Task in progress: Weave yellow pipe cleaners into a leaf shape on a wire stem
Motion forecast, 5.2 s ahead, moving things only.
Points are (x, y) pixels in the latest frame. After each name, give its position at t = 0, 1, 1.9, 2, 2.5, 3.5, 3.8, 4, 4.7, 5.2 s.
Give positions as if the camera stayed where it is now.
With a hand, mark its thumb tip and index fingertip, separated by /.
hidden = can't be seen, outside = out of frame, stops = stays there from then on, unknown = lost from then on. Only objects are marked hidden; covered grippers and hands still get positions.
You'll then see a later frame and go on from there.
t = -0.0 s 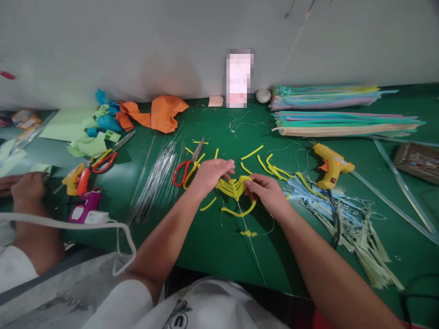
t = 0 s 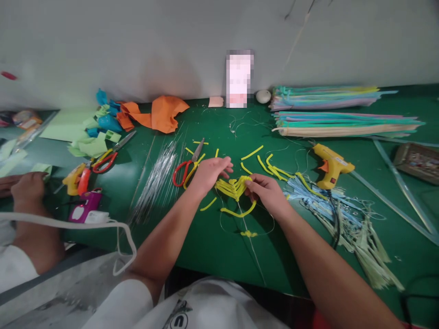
woven yellow pipe cleaner leaf on wire stem: (235, 191) (242, 194) (241, 187) (240, 187) (239, 187) (241, 191) (240, 192) (240, 190) (244, 192) (246, 193)
short yellow pipe cleaner piece: (252, 154) (253, 152) (234, 175) (234, 175) (231, 174) (235, 180) (234, 179) (234, 178) (239, 180) (241, 181)
left hand: (231, 159)/(234, 168) (246, 156)/(245, 156) (219, 173)/(225, 174) (219, 172)/(225, 172) (216, 171)/(221, 171) (233, 182)/(237, 175) (233, 182)/(237, 175) (232, 180)/(236, 175) (237, 183)/(240, 179) (240, 186)/(242, 180)
right hand: (244, 180)/(247, 188) (247, 178)/(245, 183) (251, 175)/(246, 175) (250, 175)/(245, 175) (250, 175)/(245, 175) (248, 179)/(244, 175) (246, 180)/(244, 177) (245, 181)/(242, 178) (248, 181)/(244, 176) (250, 183)/(245, 175)

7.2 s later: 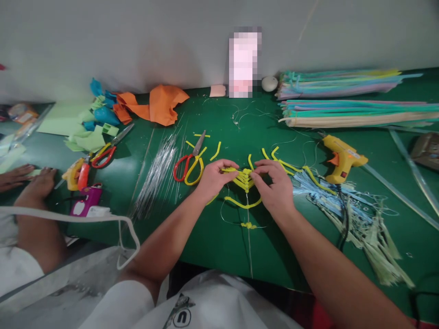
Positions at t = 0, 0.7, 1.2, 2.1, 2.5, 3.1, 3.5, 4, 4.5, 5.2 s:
left hand: (240, 173)/(239, 168) (239, 173)/(239, 166) (240, 175)/(240, 169) (238, 169)/(238, 167) (240, 175)/(238, 170) (237, 175)/(239, 175) (237, 176)/(237, 176) (235, 179)/(235, 179) (236, 183)/(237, 182) (234, 184)/(238, 183)
right hand: (255, 173)/(254, 175) (260, 167)/(263, 168) (260, 165)/(260, 166) (251, 173)/(250, 172) (250, 174)/(251, 174) (251, 176)/(251, 171) (250, 176)/(247, 173) (253, 184)/(252, 179) (253, 185)/(255, 186) (256, 188)/(252, 186)

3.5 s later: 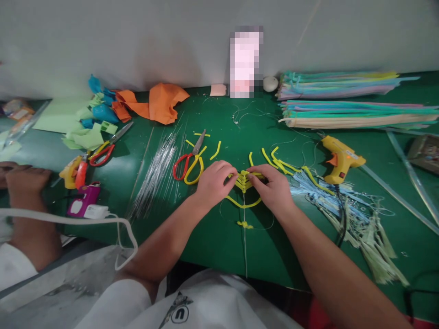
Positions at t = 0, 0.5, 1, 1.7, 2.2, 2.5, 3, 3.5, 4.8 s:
left hand: (236, 176)/(236, 175) (235, 179)/(235, 179) (236, 182)/(236, 181) (234, 183)/(237, 182) (235, 182)/(238, 182) (235, 183)/(240, 182) (238, 181)/(238, 183) (236, 183)/(238, 184) (242, 183)/(243, 182)
right hand: (250, 175)/(246, 173) (252, 183)/(252, 179) (252, 185)/(255, 185) (255, 188)/(251, 186) (257, 189)/(251, 184) (258, 189)/(250, 181) (257, 188)/(248, 175) (256, 186)/(246, 171) (252, 183)/(246, 182)

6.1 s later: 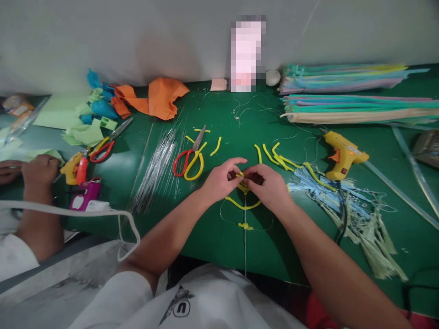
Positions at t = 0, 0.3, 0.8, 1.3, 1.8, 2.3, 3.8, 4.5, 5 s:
left hand: (241, 179)/(247, 163) (242, 178)/(247, 163) (241, 177)/(247, 172) (240, 177)/(247, 172) (241, 178)/(244, 178) (240, 176)/(242, 179) (243, 180)/(243, 178) (244, 173)/(240, 169) (245, 174)/(239, 174)
right hand: (245, 180)/(244, 177) (244, 182)/(241, 172) (249, 182)/(249, 181) (254, 180)/(253, 181) (253, 178)/(249, 181) (254, 179)/(253, 183) (249, 184)/(245, 182) (247, 184)/(244, 186) (248, 182)/(247, 187)

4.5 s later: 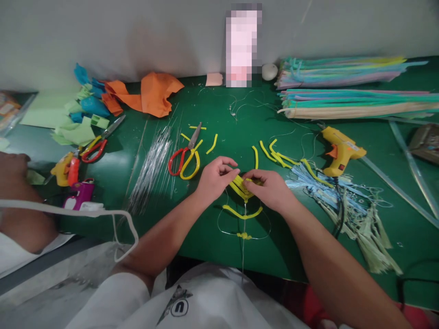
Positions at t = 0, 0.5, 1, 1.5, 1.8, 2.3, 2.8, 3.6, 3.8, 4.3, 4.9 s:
left hand: (240, 171)/(237, 168) (241, 173)/(236, 172) (238, 169)/(233, 169) (239, 172)/(237, 171) (238, 172)/(235, 168) (238, 173)/(238, 171) (242, 175)/(238, 177) (240, 171)/(238, 171) (239, 172)/(239, 169) (240, 176)/(241, 173) (242, 178)/(236, 177)

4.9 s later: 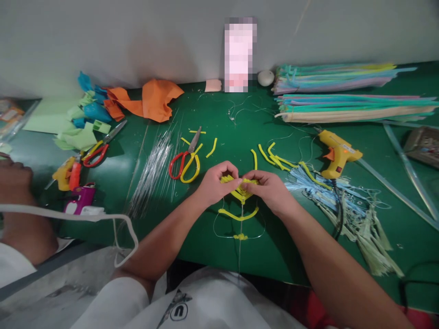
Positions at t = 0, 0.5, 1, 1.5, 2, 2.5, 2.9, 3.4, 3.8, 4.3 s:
woven yellow pipe cleaner leaf on wire stem: (241, 193) (243, 188) (244, 190) (248, 188) (248, 184) (249, 186) (251, 188) (239, 174) (238, 183) (241, 190)
left hand: (242, 181)/(236, 180) (240, 171)/(239, 172) (243, 176)/(242, 173) (240, 175)/(237, 174) (245, 183)/(242, 182) (246, 185)/(243, 182) (249, 188)/(247, 184) (237, 169)/(234, 167) (239, 172)/(239, 166) (243, 180)/(240, 179)
right hand: (240, 184)/(240, 185) (245, 177)/(244, 180) (244, 179)/(244, 180) (248, 175)/(246, 174) (249, 172)/(247, 172) (249, 177)/(253, 179) (251, 178)/(257, 181) (249, 175)/(249, 164) (247, 178)/(244, 174) (247, 174)/(245, 173)

